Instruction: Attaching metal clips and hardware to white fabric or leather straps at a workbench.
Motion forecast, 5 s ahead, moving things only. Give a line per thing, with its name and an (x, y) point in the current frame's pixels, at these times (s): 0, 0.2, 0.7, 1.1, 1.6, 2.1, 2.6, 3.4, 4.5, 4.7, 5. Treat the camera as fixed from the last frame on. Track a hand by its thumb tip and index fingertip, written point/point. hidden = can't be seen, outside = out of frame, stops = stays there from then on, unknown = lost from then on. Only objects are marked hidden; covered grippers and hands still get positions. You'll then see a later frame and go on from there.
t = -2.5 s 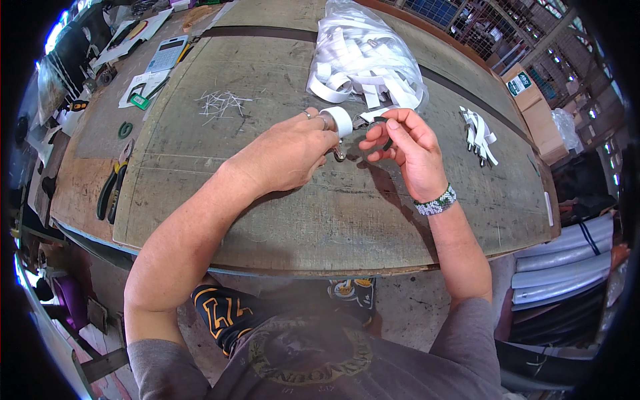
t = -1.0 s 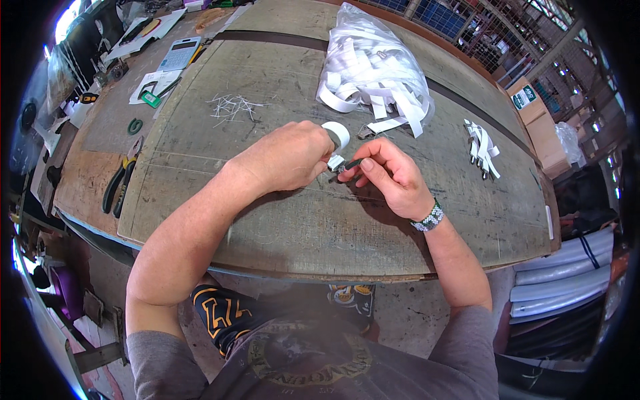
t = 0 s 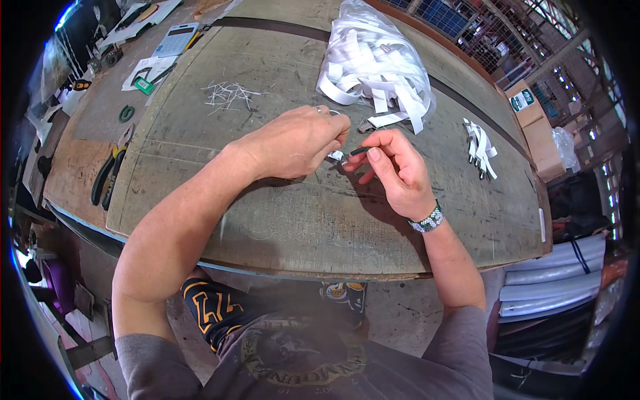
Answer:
curled white strap with metal clip: (336, 154) (339, 151) (339, 153) (340, 153) (340, 152) (340, 153) (341, 153) (340, 154) (330, 131) stops
small black thread snips: (361, 151) (360, 146) (360, 147) (358, 149) (358, 147) (355, 148) (354, 148) (353, 149) (402, 116) (406, 113) (410, 109)

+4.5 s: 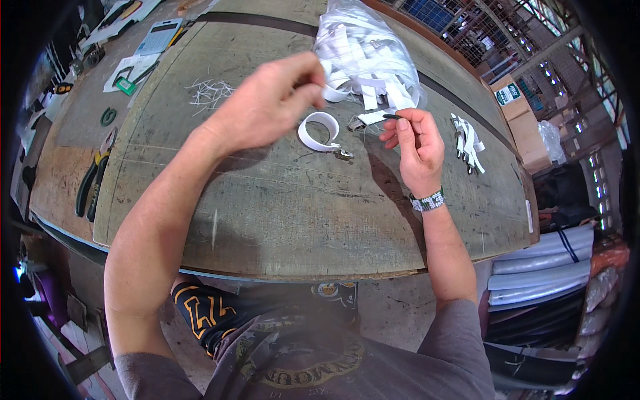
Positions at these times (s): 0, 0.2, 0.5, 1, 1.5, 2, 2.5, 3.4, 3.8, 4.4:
curled white strap with metal clip: (320, 134) (320, 134) (320, 134) (293, 62) (450, 89) (476, 163) (476, 163) (476, 163) (476, 163) hidden
small black thread snips: (393, 117) (396, 114) (400, 110) hidden hidden hidden hidden (493, 161) (502, 176) hidden
left hand: (318, 95)/(315, 96) (243, 54)/(246, 51) (246, 73)/(253, 57) (290, 82)/(280, 79) (471, 106)/(470, 96) (405, 6)/(401, 6) (322, 152)/(319, 150) (331, 149)/(328, 147) (334, 150)/(331, 146) (360, 145)/(350, 132)
right hand: (401, 121)/(396, 116) (405, 117)/(400, 113) (407, 116)/(402, 111) (387, 111)/(382, 108) (357, 121)/(360, 105) (364, 118)/(365, 108) (496, 127)/(489, 123) (495, 164)/(491, 161) (503, 178)/(504, 177) (463, 316)/(465, 313)

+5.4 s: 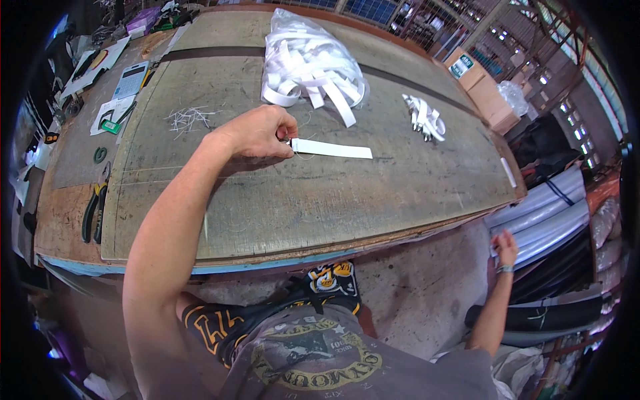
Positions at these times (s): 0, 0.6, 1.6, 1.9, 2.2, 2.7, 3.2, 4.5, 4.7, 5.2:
straight white strap with metal clip: (330, 149) (326, 160) (309, 160) (309, 160) (315, 157) (328, 158) (329, 159) (318, 159) (324, 162) (301, 156)
small black thread snips: hidden (445, 117) (314, 134) (315, 133) (312, 126) (414, 122) (499, 212) (331, 131) (303, 148) (305, 144)
left hand: (286, 156)/(283, 142) (282, 155)/(282, 147) (294, 155)/(282, 156) (288, 140)/(279, 145) (293, 156)/(275, 150) (285, 161)/(274, 157) (288, 155)/(276, 155) (279, 154)/(269, 149) (283, 155)/(275, 152) (276, 139)/(267, 143)
right hand: (498, 237)/(501, 230) (457, 123)/(448, 111) (321, 131)/(311, 130) (321, 130)/(311, 130) (322, 123)/(314, 123) (418, 133)/(417, 117) (491, 214)/(491, 212) (340, 131)/(333, 130) (310, 143)/(305, 146) (313, 141)/(307, 144)

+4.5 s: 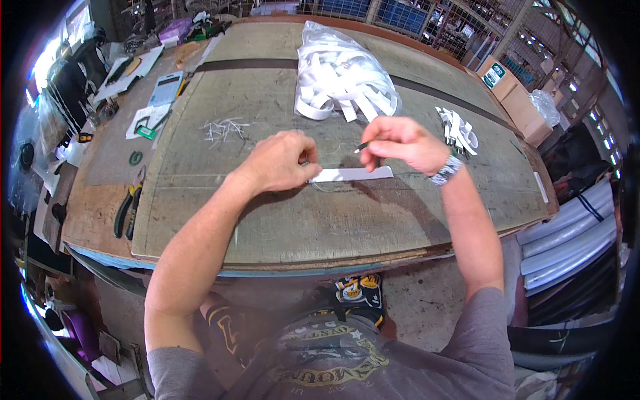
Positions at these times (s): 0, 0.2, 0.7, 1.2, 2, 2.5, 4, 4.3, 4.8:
straight white strap with metal clip: (350, 174) (355, 177) (332, 173) (328, 175) (338, 177) (336, 174) stops
small black thread snips: (363, 147) (336, 162) (338, 158) (329, 158) (340, 145) (336, 148) (328, 154) stops
left hand: (313, 167)/(303, 162) (317, 169)/(309, 165) (310, 152)/(301, 155) (312, 155)/(303, 156) (314, 163)/(306, 164) (313, 154)/(307, 157) (316, 149)/(307, 154) stops
right hand: (372, 147)/(365, 145) (343, 157)/(339, 160) (346, 155)/(340, 158) (338, 158)/(335, 156) (347, 144)/(343, 143) (342, 149)/(339, 148) (336, 156)/(334, 150) stops

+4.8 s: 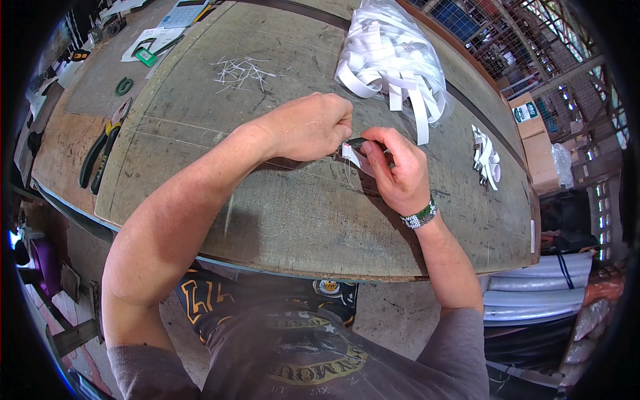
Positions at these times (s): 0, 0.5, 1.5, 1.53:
straight white strap with metal clip: (361, 162) (360, 162) (377, 171) (377, 171)
small black thread snips: (360, 141) (358, 141) (413, 120) (411, 120)
left hand: (348, 129)/(333, 131) (347, 130)/(332, 131) (247, 52)/(238, 54) (234, 51)/(226, 54)
right hand: (368, 147)/(369, 139) (368, 147)/(368, 138) (412, 125)/(410, 118) (414, 126)/(412, 119)

